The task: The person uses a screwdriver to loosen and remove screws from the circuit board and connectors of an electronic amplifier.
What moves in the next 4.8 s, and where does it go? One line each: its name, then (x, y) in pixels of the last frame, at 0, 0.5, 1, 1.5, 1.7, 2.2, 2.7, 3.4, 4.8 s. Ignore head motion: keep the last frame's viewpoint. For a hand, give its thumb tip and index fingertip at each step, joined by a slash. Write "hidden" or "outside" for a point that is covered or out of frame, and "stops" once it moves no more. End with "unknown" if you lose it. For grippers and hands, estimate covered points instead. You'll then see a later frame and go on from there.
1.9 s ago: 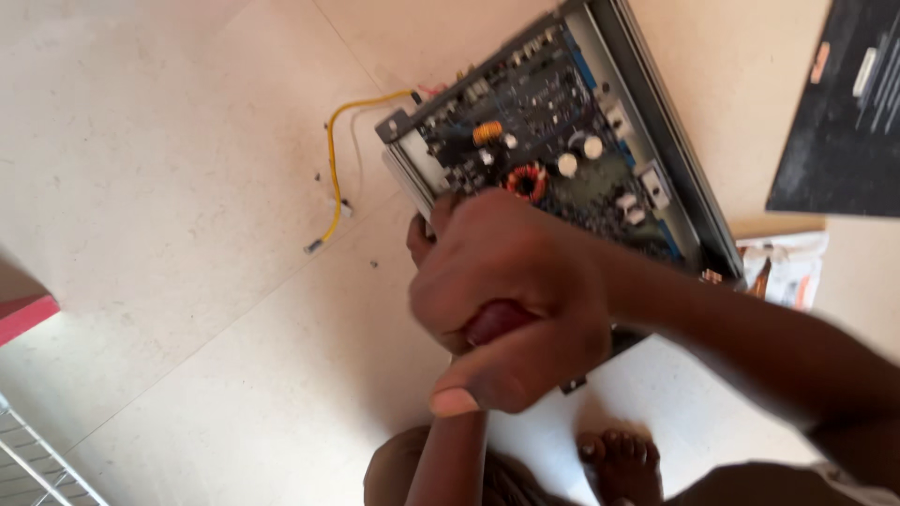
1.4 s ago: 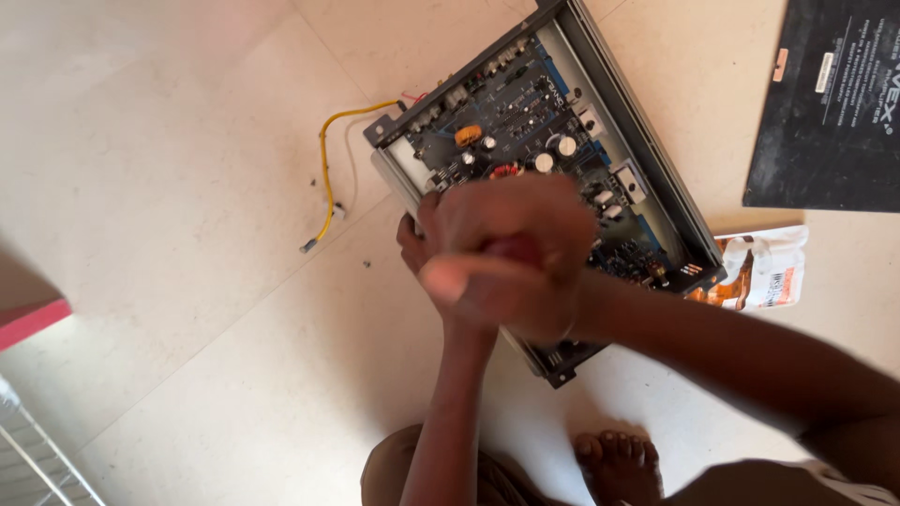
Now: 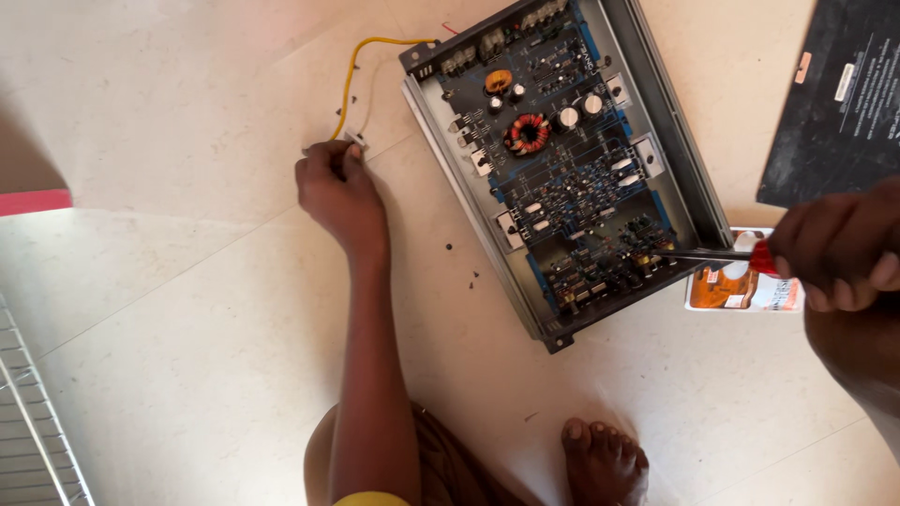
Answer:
red-handled screwdriver: (762, 257) (667, 240) (733, 218) (730, 215) (730, 221) (686, 218) outside outside outside
small metal clamp plate with screw: (354, 139) (539, 100) (635, 178) (639, 174) (644, 175) (632, 178) (622, 183) (626, 187) (609, 185)
left hand: (349, 149)/(347, 149) (519, 117)/(525, 116) (613, 182)/(609, 172) (609, 187)/(606, 176) (597, 168)/(602, 142) (636, 193)/(624, 161) (633, 193)/(622, 179) (638, 204)/(625, 184) (631, 201)/(602, 182)
right hand: (849, 264)/(864, 289) (593, 249)/(613, 189) (629, 223)/(657, 172) (624, 226)/(658, 170) (630, 220)/(658, 155) (615, 210)/(623, 149) outside outside outside/(889, 132)

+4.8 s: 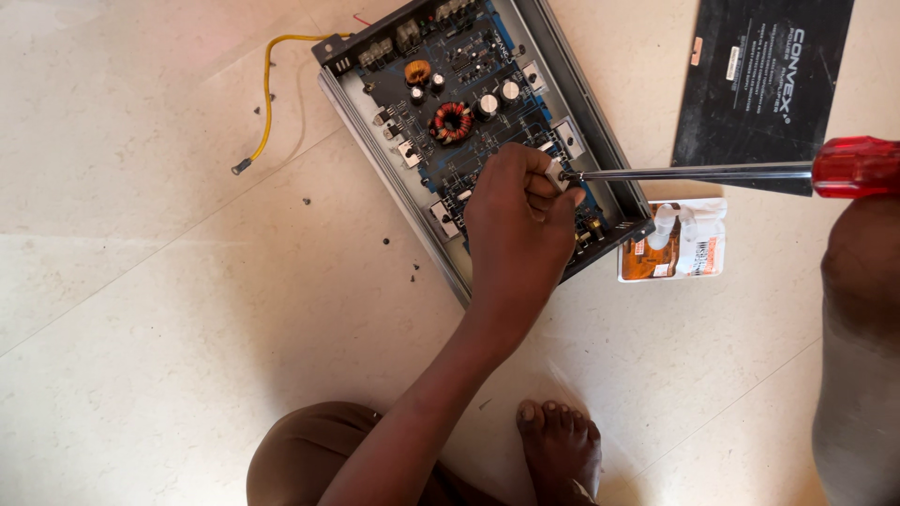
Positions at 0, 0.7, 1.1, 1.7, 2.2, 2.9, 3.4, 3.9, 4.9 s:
red-handled screwdriver: (821, 169) (705, 108) (440, 68) (482, 34) (500, 32) (429, 38) (368, 56) (343, 13) (347, 27)
open amplifier with circuit board: (478, 143) (478, 143) (477, 165) (482, 162) (481, 162) (481, 159) (486, 157) stops
small metal clamp plate with screw: (557, 174) (521, 184) (467, 161) (407, 136) (401, 136) (402, 132) (400, 127) (397, 115) (393, 116)
left hand: (579, 188)/(550, 171) (530, 192)/(506, 184) (423, 167)/(410, 145) (414, 151)/(396, 135) (405, 149)/(389, 128) (400, 145)/(390, 130) (408, 152)/(385, 112) (401, 130)/(383, 94) (400, 132)/(380, 96)
right hand: (842, 95)/(803, 109) (747, 55)/(725, 85) (476, 62)/(473, 44) (530, 13)/(541, 19) (552, 15)/(579, 26) (477, 4)/(473, 6) (407, 45)/(417, 6) (374, 33)/outside (365, 73)/outside

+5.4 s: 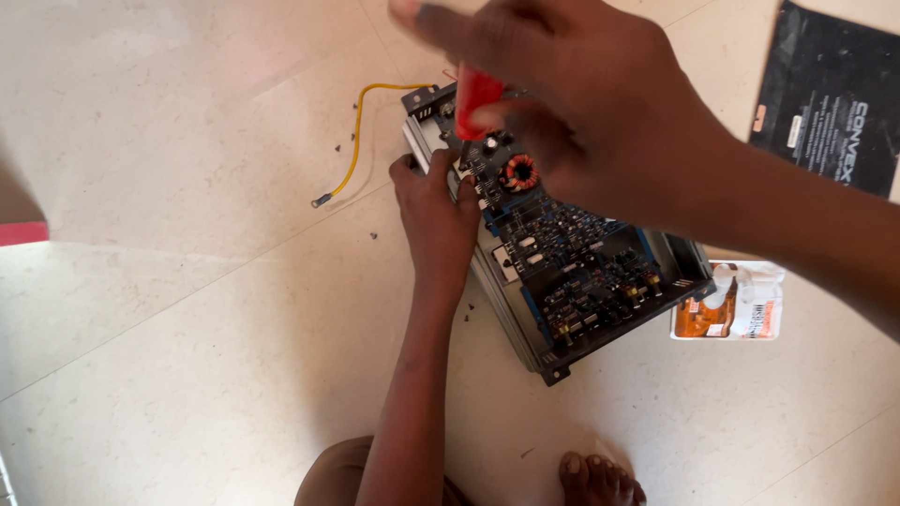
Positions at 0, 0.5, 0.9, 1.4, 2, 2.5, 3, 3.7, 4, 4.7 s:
right hand: (485, 122)/(424, 27) (488, 141)/(422, 28) (498, 122)/outside (496, 121)/(433, 42) (479, 132)/(442, 41) (484, 138)/(456, 42) (471, 154)/(463, 45) (472, 130)/(432, 15) (446, 149)/(426, 29) (448, 136)/(431, 14)

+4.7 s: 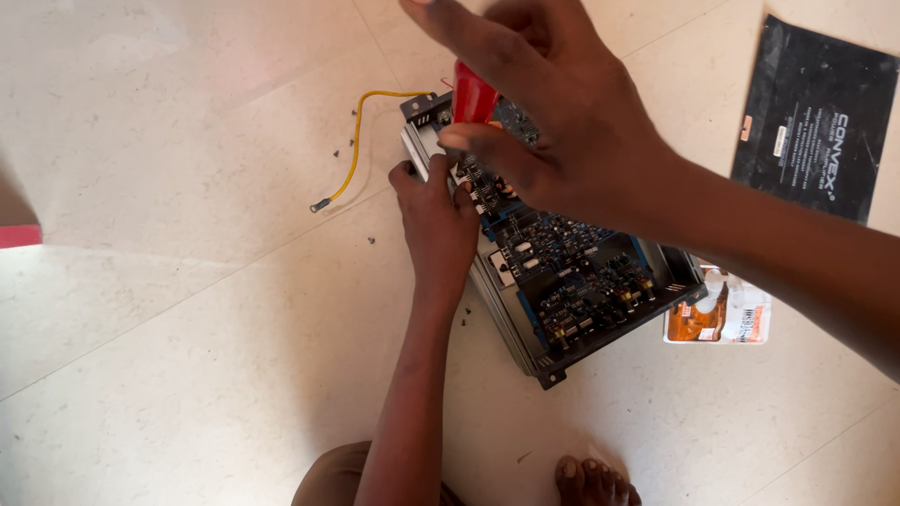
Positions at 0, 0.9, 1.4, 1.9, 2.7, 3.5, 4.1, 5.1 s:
red-handled screwdriver: (472, 98) (508, 92) (517, 133) (517, 124) (610, 176) (697, 310) (663, 336) (746, 342)
open amplifier with circuit board: (548, 221) (553, 213) (561, 224) (550, 215) (550, 208) (579, 232) stops
small metal clamp plate with screw: (458, 173) (465, 173) (477, 202) stops
left hand: (462, 188)/(450, 158) (467, 188)/(453, 156) (474, 196)/(392, 147) (471, 189)/(388, 157) (480, 192)/(394, 156) (309, 260)/(295, 206) (326, 272)/(310, 245) (507, 280)/(498, 268)
right hand: (454, 141)/(444, 23) (478, 112)/(479, 4) (561, 136)/(529, 85) (594, 115)/(543, 108) (595, 203)/(611, 172) (698, 332)/(698, 331) (675, 356)/(666, 349) (750, 367)/(751, 354)

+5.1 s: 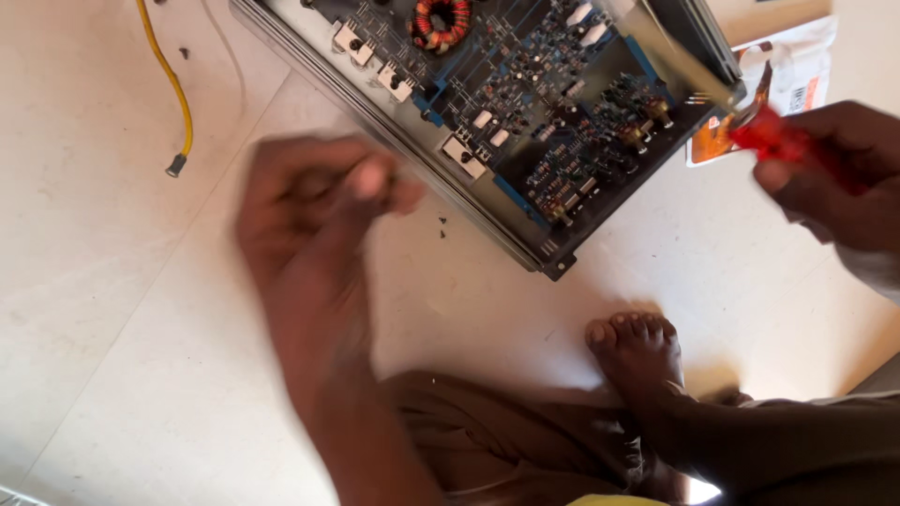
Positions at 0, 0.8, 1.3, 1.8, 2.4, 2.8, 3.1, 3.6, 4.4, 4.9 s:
red-handled screwdriver: (757, 129) (683, 189) (692, 185) (681, 183) (682, 102) outside outside outside outside outside
open amplifier with circuit board: (499, 70) (499, 70) (499, 70) (499, 70) (499, 70) (499, 70) (499, 70) (508, 37) (507, 36) (500, 43)
small dark screw: hidden (461, 93) (473, 96) (463, 76) (427, 46) (565, 121) (608, 143) hidden hidden hidden
left hand: (370, 176)/(354, 160) (433, 55)/(447, 64) (456, 66)/(466, 67) (437, 59)/(462, 53) (394, 37)/(427, 14) (549, 130)/(556, 101) (593, 151)/(600, 75) (335, 12)/outside (343, 59)/outside (340, 52)/outside
right hand: (758, 166)/(763, 142) (711, 234)/(719, 178) (715, 230)/(717, 169) (697, 232)/(701, 179) (774, 118)/(768, 89) outside outside outside outside outside

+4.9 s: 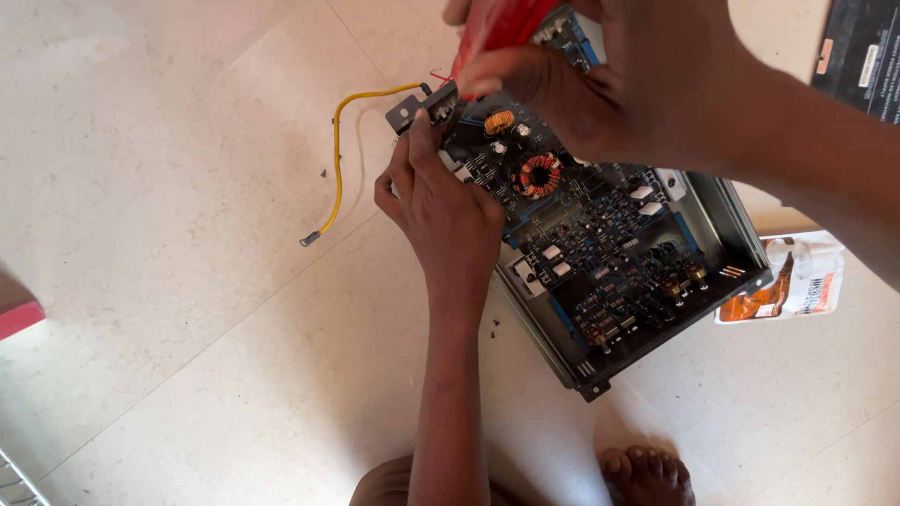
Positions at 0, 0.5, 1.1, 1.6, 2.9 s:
red-handled screwdriver: (487, 42) (501, 50) (476, 25) (467, 59) (482, 31)
left hand: (460, 189)/(420, 110) (461, 191)/(434, 120) (466, 189)/(439, 119) (466, 189)/(433, 127) (451, 188)/(440, 129)
right hand: (492, 86)/(505, 69) (508, 106)/(518, 72) (454, 75)/(486, 10) (460, 119)/(470, 18) (455, 85)/(476, 15)

